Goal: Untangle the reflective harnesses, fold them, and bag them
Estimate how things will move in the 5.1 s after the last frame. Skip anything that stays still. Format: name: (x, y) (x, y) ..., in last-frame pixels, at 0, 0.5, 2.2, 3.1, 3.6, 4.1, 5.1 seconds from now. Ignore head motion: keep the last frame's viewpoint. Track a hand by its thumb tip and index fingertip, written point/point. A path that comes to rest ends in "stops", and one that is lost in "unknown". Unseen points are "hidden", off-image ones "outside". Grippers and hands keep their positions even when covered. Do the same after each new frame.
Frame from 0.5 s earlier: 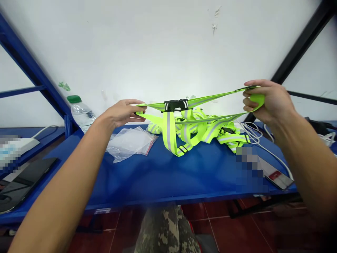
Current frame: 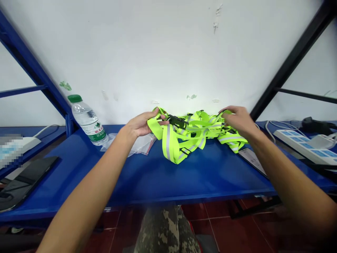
neon yellow reflective harness with black buckle: (180, 132) (179, 146) (197, 121) (190, 119) (191, 119) (177, 121) (172, 127)
right hand: (221, 119)/(218, 116) (181, 142)/(177, 133) (220, 96)/(220, 98) (216, 106)/(218, 105) (195, 106)/(198, 106) (198, 110)/(200, 105) (192, 133)/(188, 120)

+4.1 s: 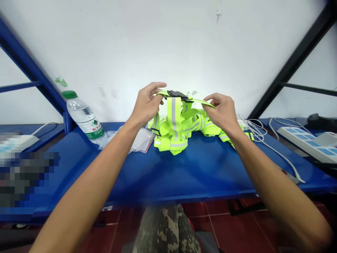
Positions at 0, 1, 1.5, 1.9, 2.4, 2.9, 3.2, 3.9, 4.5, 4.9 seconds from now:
neon yellow reflective harness with black buckle: (176, 118) (171, 124) (182, 121) (182, 132) (175, 54) (173, 140) (174, 138) (177, 137) (172, 138) (173, 140)
left hand: (163, 98)/(167, 88) (158, 102)/(160, 93) (138, 110)/(144, 104) (137, 111)/(141, 101) (119, 46)/(104, 23) (154, 161)/(154, 151) (176, 154)/(176, 146) (169, 145)/(170, 148) (164, 146)/(164, 137) (177, 167)/(179, 145)
right hand: (198, 106)/(201, 101) (192, 131)/(188, 117) unknown

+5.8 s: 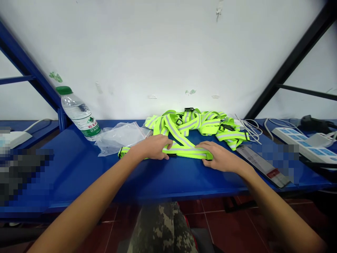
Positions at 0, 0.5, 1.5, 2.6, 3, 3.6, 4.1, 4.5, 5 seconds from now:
neon yellow reflective harness with black buckle: (174, 139) (175, 136) (168, 137) (159, 140) (171, 134) (171, 137) (170, 138) (169, 137) (167, 137)
left hand: (168, 158)/(169, 150) (173, 153)/(175, 147) (174, 156)/(168, 147) (133, 144)/(143, 134) (182, 147)/(180, 135) (178, 158)/(178, 141) (173, 154)/(172, 144) (166, 149)/(169, 144) (163, 145)/(167, 140)
right hand: (204, 159)/(196, 147) (209, 139)/(212, 129) (176, 153)/(172, 144) (169, 153)/(167, 148) (174, 154)/(175, 152) (180, 156)/(178, 150) (178, 160)/(176, 148) (175, 157)/(173, 147) (175, 154)/(170, 149)

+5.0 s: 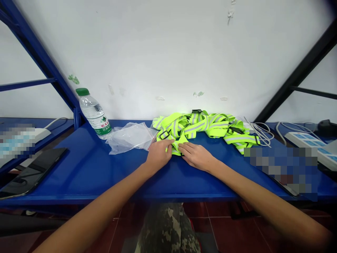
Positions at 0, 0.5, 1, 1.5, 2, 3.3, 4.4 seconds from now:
neon yellow reflective harness with black buckle: (174, 138) (175, 138) (174, 142) (175, 145) (173, 146) (176, 144) (175, 144)
left hand: (171, 145)/(174, 141) (181, 155)/(178, 150) (176, 141)/(173, 152) (175, 142)/(175, 142) (186, 166)/(178, 148) (177, 138)/(172, 140) (178, 142)/(172, 137)
right hand: (182, 155)/(177, 149) (182, 152)/(179, 149) (177, 146)/(177, 145) (177, 146)/(178, 149) (180, 143)/(180, 149) (180, 147)/(180, 142) (176, 157)/(175, 149)

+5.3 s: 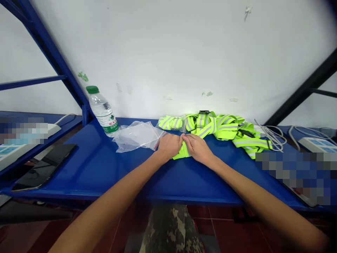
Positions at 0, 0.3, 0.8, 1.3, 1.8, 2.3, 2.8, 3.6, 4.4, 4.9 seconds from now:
neon yellow reflective harness with black buckle: (181, 148) (183, 149) (185, 147) (184, 147) (182, 144) (182, 145) (178, 142) (186, 143) (190, 140) (188, 141)
clear plastic zip bag: (140, 135) (140, 135) (140, 135) (140, 135) (140, 135) (140, 135) (136, 136) (170, 126) stops
left hand: (182, 139)/(178, 142) (183, 137)/(182, 137) (188, 140)/(186, 132) (190, 140)/(189, 137) (179, 131)/(179, 131) (171, 131)/(180, 137) (162, 129)/(163, 123) (177, 141)/(177, 132) (177, 136)/(176, 131) (175, 133)/(178, 130)
right hand: (183, 139)/(182, 141) (181, 149)/(177, 139) (179, 157)/(183, 148) (180, 155)/(179, 143) (177, 151)/(185, 147) (174, 155)/(179, 147) (173, 147)/(176, 142) (185, 143)/(182, 140) (189, 142)/(187, 136) (183, 146)/(184, 141)

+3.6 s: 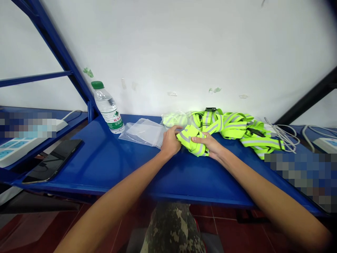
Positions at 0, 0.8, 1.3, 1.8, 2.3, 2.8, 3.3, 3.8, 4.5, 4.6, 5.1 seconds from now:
neon yellow reflective harness with black buckle: (193, 141) (198, 138) (195, 139) (192, 139) (198, 135) (196, 136) (196, 133) (190, 136) (187, 133) (188, 134) (183, 131)
clear plastic zip bag: (176, 122) (176, 122) (178, 121) (181, 119) (181, 122) (181, 122) (182, 121) (185, 124) (187, 126) (187, 126) (184, 127)
left hand: (183, 138)/(183, 129) (183, 133)/(183, 128) (182, 130)/(185, 127) (183, 129)/(186, 124) (187, 133)/(191, 129) (193, 138)/(197, 135) (194, 141)/(199, 138) (198, 148)/(193, 128) (191, 141)/(192, 123) (195, 145)/(194, 123) (184, 136)/(185, 121)
right hand: (192, 140)/(188, 137) (196, 139)/(193, 134) (189, 143)/(190, 139) (186, 144)/(189, 140) (191, 136)/(194, 134) (193, 137)/(202, 130) (195, 136)/(204, 125) (190, 136)/(199, 133) (196, 130)/(195, 133) (196, 131)/(196, 134) (193, 135)/(193, 138)

